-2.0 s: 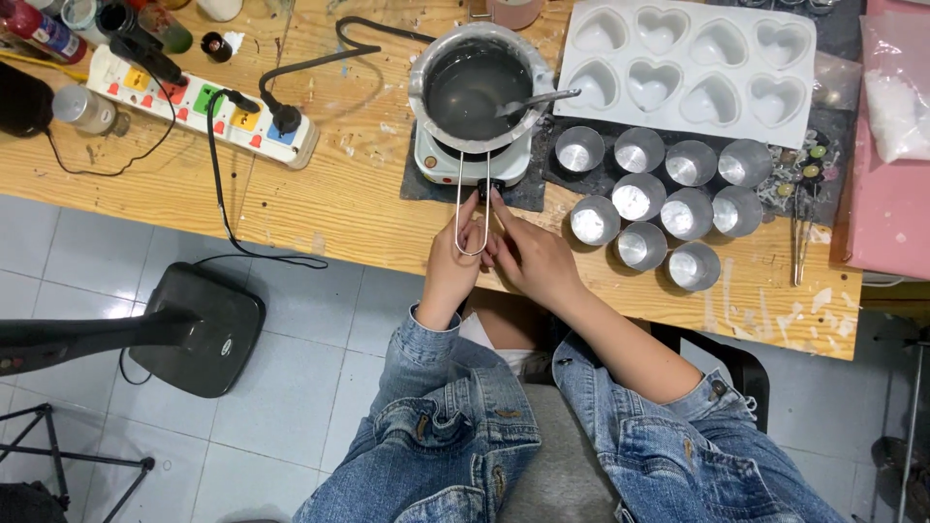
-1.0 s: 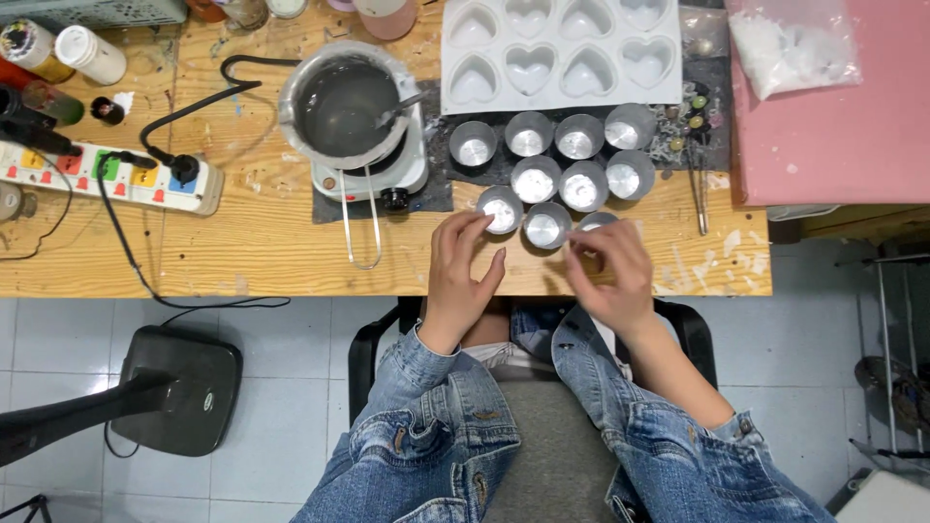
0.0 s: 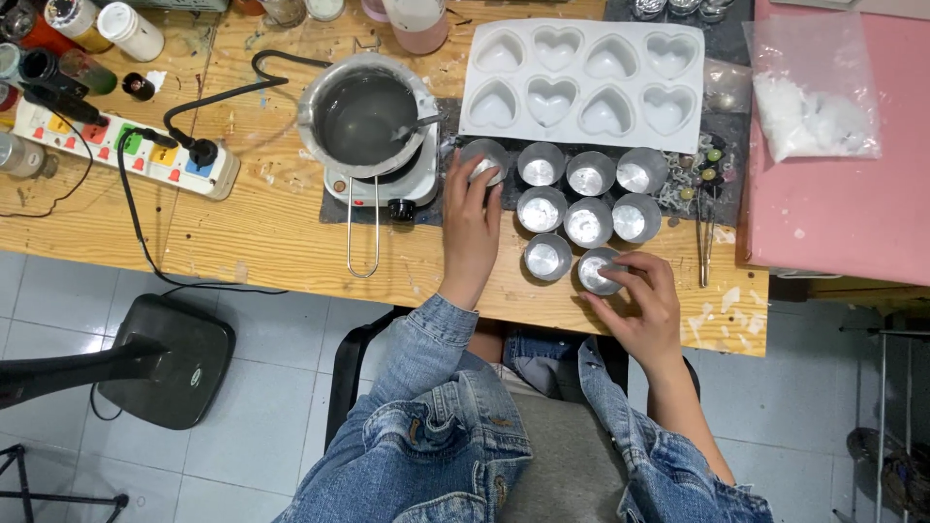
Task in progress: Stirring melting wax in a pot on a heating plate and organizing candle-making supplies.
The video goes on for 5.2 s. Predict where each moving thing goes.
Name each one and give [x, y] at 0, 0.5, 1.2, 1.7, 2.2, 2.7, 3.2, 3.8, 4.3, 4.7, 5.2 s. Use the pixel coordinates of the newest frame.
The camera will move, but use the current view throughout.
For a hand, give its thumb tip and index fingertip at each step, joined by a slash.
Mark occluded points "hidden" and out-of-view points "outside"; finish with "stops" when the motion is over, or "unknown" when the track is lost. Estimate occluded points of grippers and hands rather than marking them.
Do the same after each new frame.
small metal cup: [600, 272] [580, 181] [578, 174] [579, 176] [579, 176] [577, 171] [564, 140] [534, 166] stops
small metal cup: [541, 211] [541, 211] [540, 211] [540, 211] [490, 163] [484, 150] [482, 156] [488, 157] [488, 157] hidden hidden
small metal cup: [589, 174] hidden hidden hidden hidden hidden [573, 147] hidden hidden hidden hidden
small metal cup: [546, 257] [546, 257] [546, 257] [546, 257] [546, 257] [546, 257] [546, 257] [546, 257] [542, 237] [485, 159] [497, 155]
small metal cup: [587, 222] [587, 222] [587, 222] [587, 222] [587, 222] [587, 222] [587, 222] [587, 222] [581, 227] [548, 235] [549, 231]
left hand: [497, 190]/[495, 170] [497, 193]/[501, 170] [518, 242]/[524, 219] [516, 247]/[526, 229] [491, 198]/[491, 180] [484, 192]/[486, 172] [496, 193]/[489, 171] [506, 196]/[504, 173] [540, 273]/[532, 257] [493, 190]/[489, 180] [507, 186]/[498, 164]
right hand: [587, 294]/[607, 271] [582, 214]/[589, 204] [564, 189]/[564, 173] [565, 226]/[554, 200] [588, 186]/[592, 174] [560, 196]/[575, 192] [562, 170]/[571, 164] [576, 193]/[584, 175] [592, 218]/[598, 207] [569, 218]/[580, 212] [564, 219]/[567, 210]

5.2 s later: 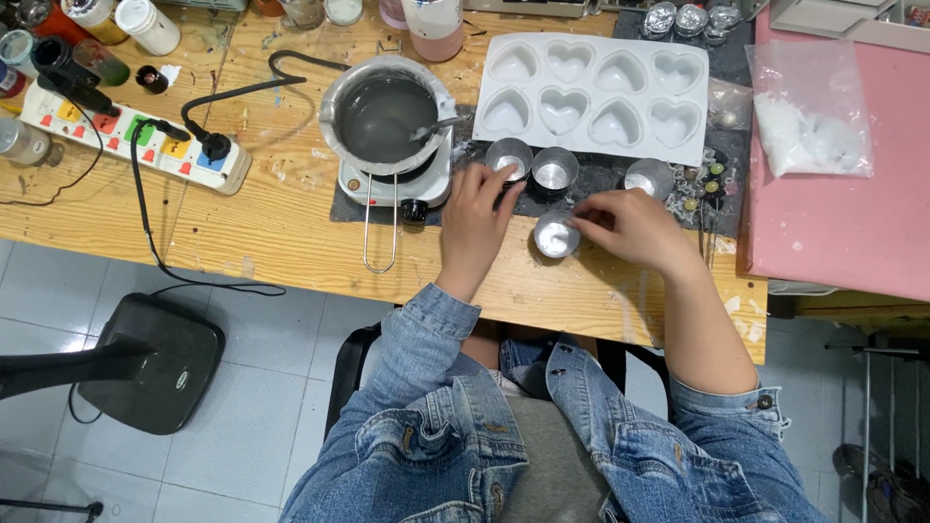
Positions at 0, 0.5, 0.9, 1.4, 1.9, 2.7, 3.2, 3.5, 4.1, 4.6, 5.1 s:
small metal cup: [557, 235] [557, 164] [547, 164] [553, 160] [553, 160] [553, 160] [553, 160] hidden hidden hidden hidden
small metal cup: [648, 180] [648, 180] [648, 180] [648, 172] [640, 163] [508, 154] stops
small metal cup: [633, 226] [633, 226] [633, 226] [633, 226] [633, 226] [633, 226] [613, 177] [565, 156] [557, 153] stops
left hand: [521, 189]/[513, 167] [541, 168]/[538, 140] [529, 161]/[523, 147] [631, 160]/[616, 158] [622, 158]/[609, 160] [584, 189]/[585, 170] [593, 182]/[580, 197] [550, 158]/[538, 179] [623, 171]/[606, 171] [675, 180]/[672, 173] [667, 175]/[670, 176]
right hand: [574, 223]/[576, 215] [577, 159]/[580, 150] [573, 152]/[576, 142] [661, 164]/[678, 163] [662, 158]/[673, 153] [662, 160]/[676, 152] [636, 177]/[642, 173] [586, 150]/[590, 148] [666, 137]/[671, 124] [734, 105]/[733, 105] [742, 107]/[743, 112]

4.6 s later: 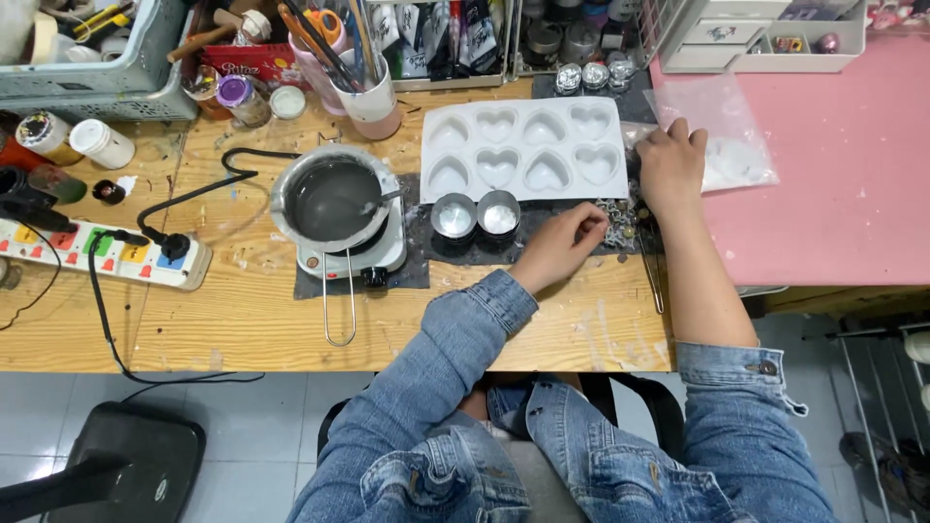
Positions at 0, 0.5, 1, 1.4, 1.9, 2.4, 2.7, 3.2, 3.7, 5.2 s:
small clear zip bag: [636, 137] [636, 140] [624, 158] [562, 200] [567, 230] [556, 240] [556, 247] [563, 264] [557, 242] [566, 231]
left hand: [605, 227]/[601, 219] [597, 222]/[601, 222] [599, 206]/[613, 185] [547, 198]/[566, 193] [573, 240]/[544, 213] [549, 234]/[558, 228] [554, 242]/[555, 238] [557, 248]/[549, 253] [579, 262]/[551, 198] [573, 258]/[574, 196]
right hand: [647, 151]/[646, 151] [654, 152]/[656, 155] [633, 185]/[652, 186] [594, 226]/[611, 188] [593, 225]/[595, 228] [560, 251]/[573, 240] [555, 256]/[561, 257] [570, 252]/[577, 273] [581, 237]/[579, 254] [628, 242]/[628, 229]

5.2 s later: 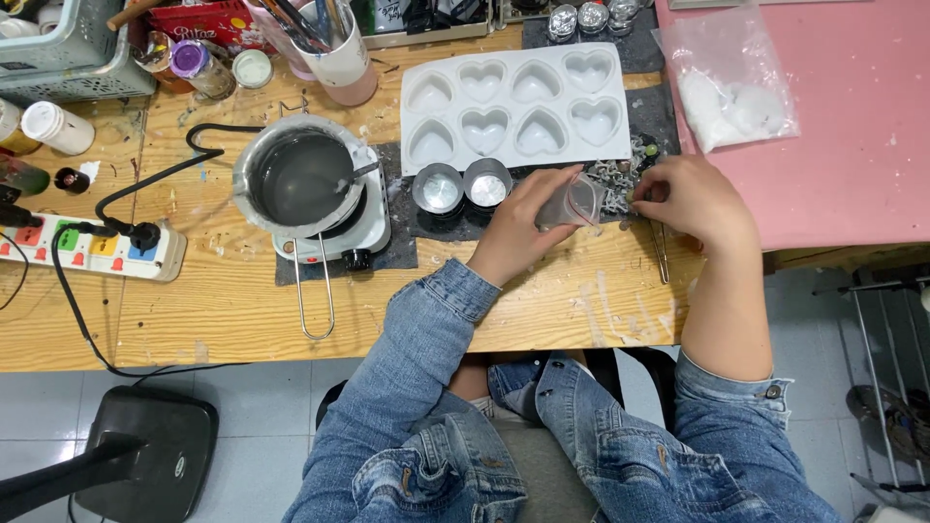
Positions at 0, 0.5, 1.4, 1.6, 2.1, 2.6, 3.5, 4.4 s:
small clear zip bag: [571, 203] [572, 203] [572, 201] [571, 199] [571, 202] [569, 176] stops
left hand: [579, 232]/[580, 164] [577, 232]/[581, 166] [576, 230]/[579, 164] [577, 229]/[578, 162] [587, 232]/[582, 163] [574, 201]/[577, 131] [576, 209]/[576, 143] [584, 212]/[582, 147]
right hand: [639, 210]/[639, 196] [637, 200]/[645, 187] [634, 234]/[639, 215] [627, 231]/[632, 219] [597, 204]/[590, 175] [672, 160]/[677, 144] [597, 176]/[595, 157] [627, 169]/[637, 162]

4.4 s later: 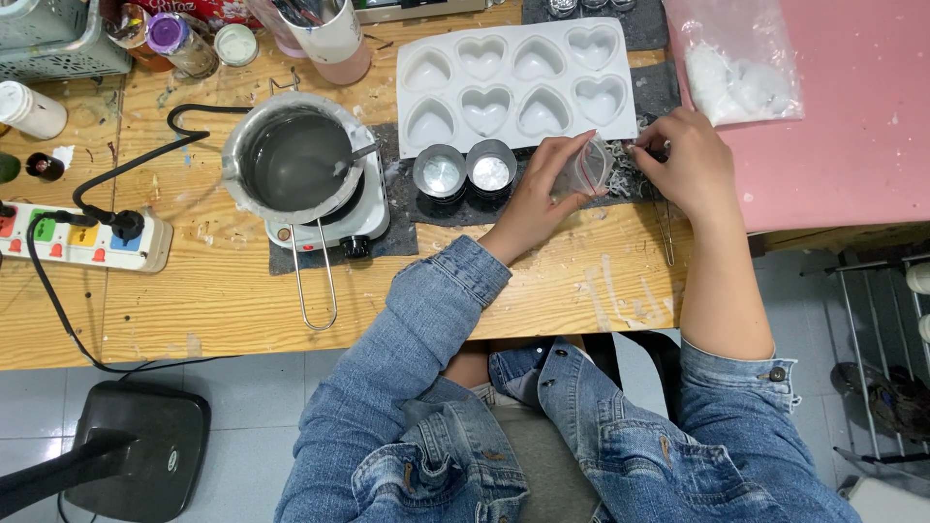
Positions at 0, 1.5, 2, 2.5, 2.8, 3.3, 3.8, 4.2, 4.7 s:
right hand: [638, 155]/[648, 148] [653, 126]/[661, 116] [637, 151]/[647, 134] [631, 150]/[637, 138] [632, 147]/[642, 141] [634, 141]/[639, 132] [651, 132]/[660, 125] [644, 138]/[650, 133] [641, 151]/[648, 143]

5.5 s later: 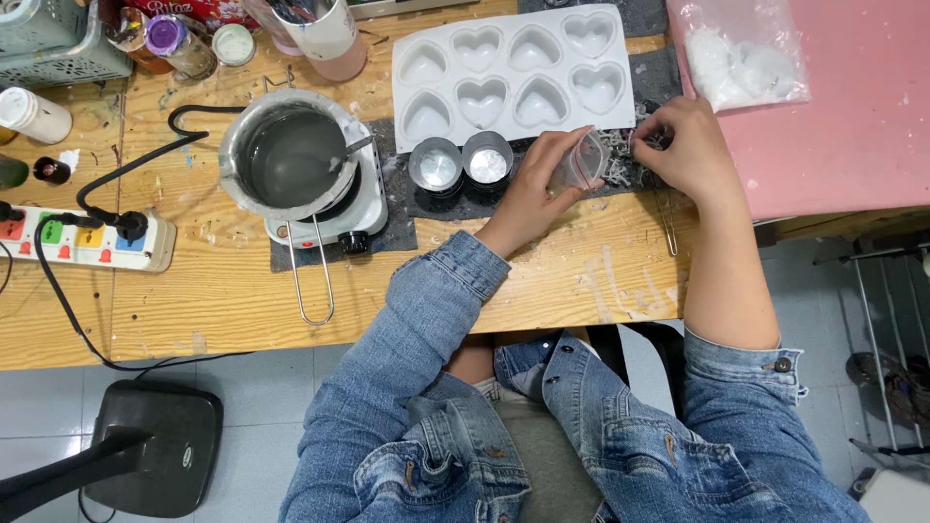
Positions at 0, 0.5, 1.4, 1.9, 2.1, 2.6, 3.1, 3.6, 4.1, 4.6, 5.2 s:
black bead: hidden hidden hidden hidden hidden hidden hidden [650, 107] [654, 108] [598, 144] hidden
right hand: [638, 147]/[643, 137] [641, 150]/[644, 129] [630, 140]/[635, 135] [620, 141]/[626, 135] [599, 160]/[595, 146] [651, 119]/[660, 112] [609, 156]/[612, 135] [678, 92]/[684, 78] [654, 116]/[654, 94] [612, 152]/[614, 135] [634, 127]/[630, 122]

